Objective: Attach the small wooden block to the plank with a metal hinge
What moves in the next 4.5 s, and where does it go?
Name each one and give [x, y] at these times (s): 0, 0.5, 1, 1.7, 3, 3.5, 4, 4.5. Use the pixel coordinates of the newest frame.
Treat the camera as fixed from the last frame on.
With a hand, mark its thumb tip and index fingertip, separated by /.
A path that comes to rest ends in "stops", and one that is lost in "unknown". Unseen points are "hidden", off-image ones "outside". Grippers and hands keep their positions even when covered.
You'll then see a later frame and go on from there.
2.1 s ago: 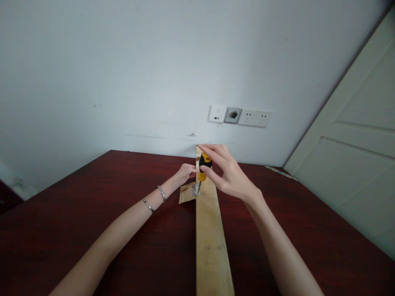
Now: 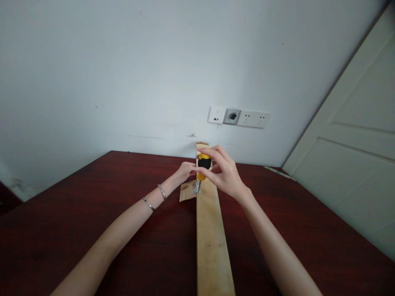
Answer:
yellow and black screwdriver: [202, 172] [219, 162] [234, 181] [232, 190] [230, 183] stops
right hand: [199, 170]/[197, 151] [219, 151]/[228, 129] [227, 166]/[229, 165] [224, 177]/[227, 173] [216, 186]/[216, 183] [214, 185]/[214, 182] [211, 170]/[209, 172] [208, 171]/[207, 172]

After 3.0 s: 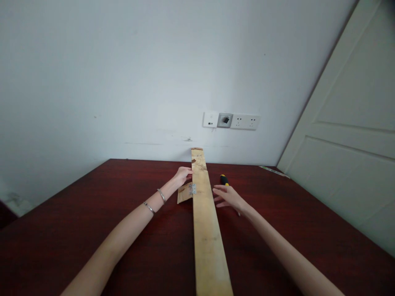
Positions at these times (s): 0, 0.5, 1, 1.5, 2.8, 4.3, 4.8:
small wooden block with hinge: [185, 193] [185, 194] [184, 194] [184, 193] [185, 190] [201, 189] [199, 181]
left hand: [196, 174]/[196, 172] [196, 174]/[196, 172] [197, 175]/[196, 173] [198, 175]/[197, 173] [183, 193]/[188, 180] [210, 196]/[220, 175] [202, 190]/[212, 169]
right hand: [213, 188]/[212, 185] [211, 186]/[211, 183] [207, 172]/[206, 174] [204, 173]/[204, 174] stops

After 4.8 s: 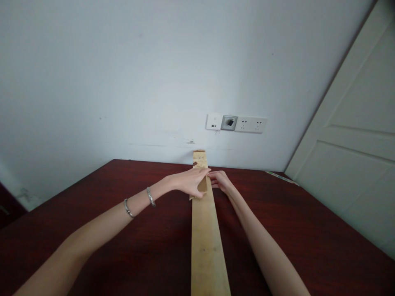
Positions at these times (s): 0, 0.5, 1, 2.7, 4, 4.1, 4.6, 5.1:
long wooden plank: [204, 217] [208, 216] [207, 216] [209, 211] [247, 217] [274, 223] [306, 239] [295, 236]
small wooden block with hinge: [201, 186] [184, 189] [185, 193] [183, 192] [216, 199] [240, 204] [268, 219] [261, 215]
left hand: [203, 196]/[214, 174] [176, 194]/[185, 174] [176, 206]/[185, 181] [198, 165]/[197, 164] unknown
right hand: [207, 177]/[206, 175] [209, 174]/[208, 173] [209, 174]/[207, 173] [195, 218]/[211, 201] [246, 235]/[253, 222] [275, 241]/[280, 226] [308, 256]/[313, 244] [302, 250]/[308, 239]

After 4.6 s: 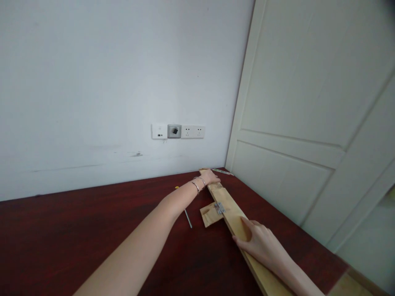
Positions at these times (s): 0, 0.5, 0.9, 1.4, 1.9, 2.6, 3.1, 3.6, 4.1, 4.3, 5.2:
yellow and black screwdriver: [186, 214] [186, 214] [186, 214] [186, 214] [186, 214] [181, 204] [181, 205] [219, 180] [229, 189] stops
long wooden plank: [236, 220] [233, 219] [232, 217] [233, 217] [232, 218] [225, 212] stops
right hand: [236, 234]/[239, 223] [234, 231]/[238, 219] [233, 229]/[236, 218] [234, 230]/[238, 216] [235, 230]/[238, 215] [175, 198]/[183, 195] [178, 200]/[181, 195] [216, 178]/[219, 176] [225, 186]/[226, 184] [225, 186]/[226, 184] unknown

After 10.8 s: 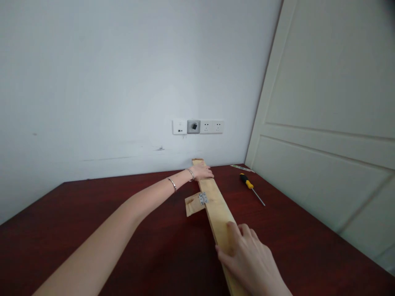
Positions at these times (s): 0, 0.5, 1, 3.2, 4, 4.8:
yellow and black screwdriver: [249, 185] [249, 185] [249, 185] [244, 178] [229, 166] [175, 175]
long wooden plank: [219, 214] [181, 228] [179, 232] [182, 235] stops
small wooden block with hinge: [194, 204] [158, 221] [155, 224] [158, 220] stops
left hand: [201, 179]/[212, 181] [171, 190]/[182, 193] [171, 192]/[182, 195] [158, 207]/[165, 197] [157, 237]/[164, 209] [154, 235]/[163, 211]
right hand: [223, 246]/[228, 235] [178, 267]/[189, 243] [176, 268]/[188, 240] [240, 180]/[243, 176] [223, 156]/[230, 148] [177, 167]/[182, 152]

